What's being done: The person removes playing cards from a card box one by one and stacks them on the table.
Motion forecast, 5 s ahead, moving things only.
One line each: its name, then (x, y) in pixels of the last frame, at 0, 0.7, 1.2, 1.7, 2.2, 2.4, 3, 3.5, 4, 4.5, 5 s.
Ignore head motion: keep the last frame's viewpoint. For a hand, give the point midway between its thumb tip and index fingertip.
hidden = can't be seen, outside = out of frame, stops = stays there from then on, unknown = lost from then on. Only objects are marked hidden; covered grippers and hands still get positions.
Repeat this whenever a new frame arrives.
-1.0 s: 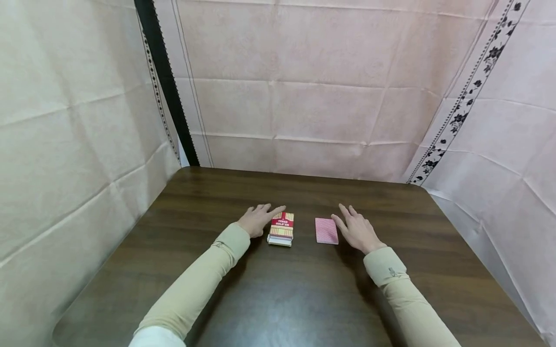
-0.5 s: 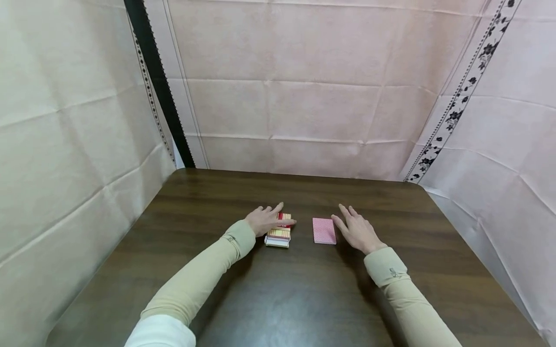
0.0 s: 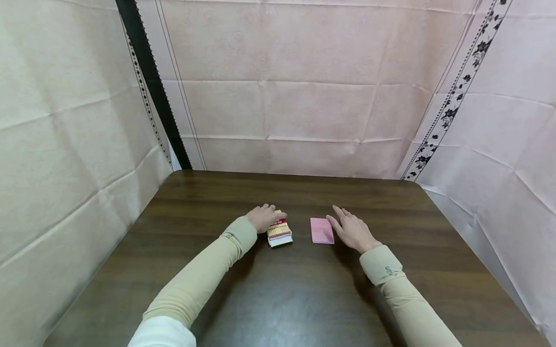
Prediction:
red and yellow card box: (279, 230) (282, 224) (282, 222) (278, 220) (276, 216) (274, 214) (275, 214) (277, 215) stops
pink-backed playing card: hidden hidden hidden (290, 226) (297, 222) (313, 217) (319, 221) (318, 221) (326, 223) stops
left hand: (276, 221) (275, 225) (275, 225) (271, 221) (267, 217) (263, 215) (263, 215) (265, 216) stops
right hand: (329, 211) (293, 224) (289, 229) (288, 232) (298, 227) (312, 223) (318, 225) (316, 223) (289, 220) (284, 231) (279, 231)

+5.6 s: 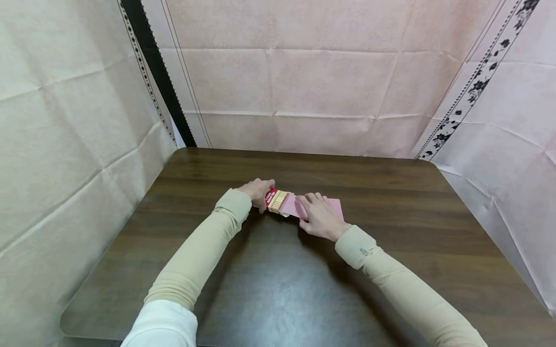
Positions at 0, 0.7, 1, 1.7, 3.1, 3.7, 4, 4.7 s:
pink-backed playing card: (295, 206) (326, 203) (326, 205) (325, 206) (331, 209) (331, 209) (331, 209) hidden
pink-backed playing card: hidden hidden hidden hidden (284, 209) (290, 203) (284, 200) (324, 199)
right hand: (297, 209) (326, 206) (326, 208) (325, 205) (278, 211) (293, 207) (285, 206) (324, 203)

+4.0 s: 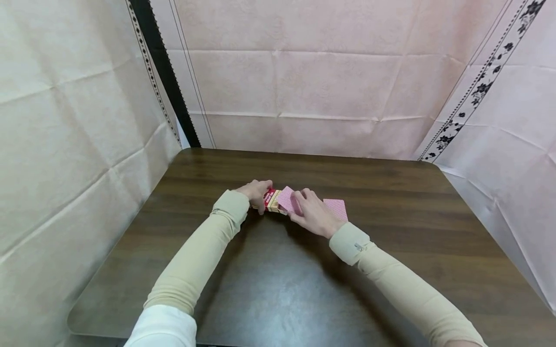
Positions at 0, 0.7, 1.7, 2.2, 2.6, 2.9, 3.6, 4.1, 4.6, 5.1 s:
pink-backed playing card: (289, 200) (328, 200) (327, 203) (335, 208) (335, 208) (335, 208) (335, 208) hidden hidden hidden
pink-backed playing card: (282, 202) (282, 196) (283, 196) (283, 197) (282, 199) (283, 200) (278, 205) (318, 195) (330, 203) (330, 205)
right hand: (290, 206) (328, 203) (322, 202) (282, 200) (281, 201) (280, 205) (279, 211) (316, 205) (327, 211) (326, 212)

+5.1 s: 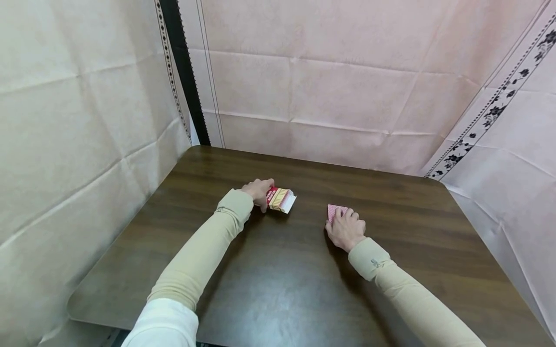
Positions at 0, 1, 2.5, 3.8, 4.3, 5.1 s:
pink-backed playing card: hidden hidden (309, 202) (336, 214) stops
right hand: (331, 219) (285, 212) (308, 208) (332, 218) (307, 208) (287, 216)

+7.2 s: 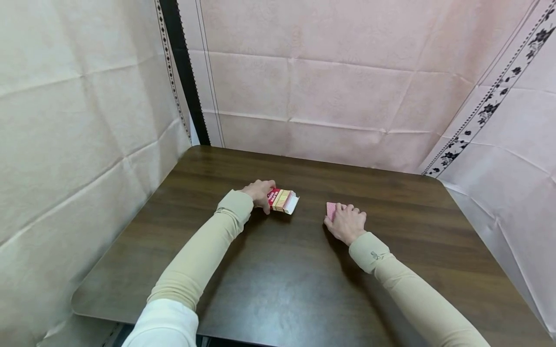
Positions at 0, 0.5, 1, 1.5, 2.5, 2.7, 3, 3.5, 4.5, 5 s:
pink-backed playing card: hidden hidden hidden (294, 209) (334, 208) (333, 210) (332, 209) (335, 211) (341, 213) (341, 213)
right hand: (331, 215) (304, 205) (295, 213) (290, 213) (332, 213) (331, 213) (330, 214) (317, 202) (291, 210) (296, 211)

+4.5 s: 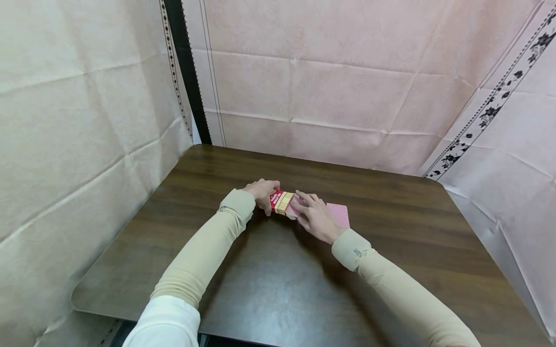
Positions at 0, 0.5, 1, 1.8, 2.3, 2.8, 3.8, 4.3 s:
pink-backed playing card: (294, 207) (297, 207) (325, 198) (335, 210) (334, 211) (334, 211) (339, 214) (339, 214)
right hand: (291, 210) (296, 210) (324, 205) (333, 216) (331, 215) (330, 214) (293, 211) (296, 208)

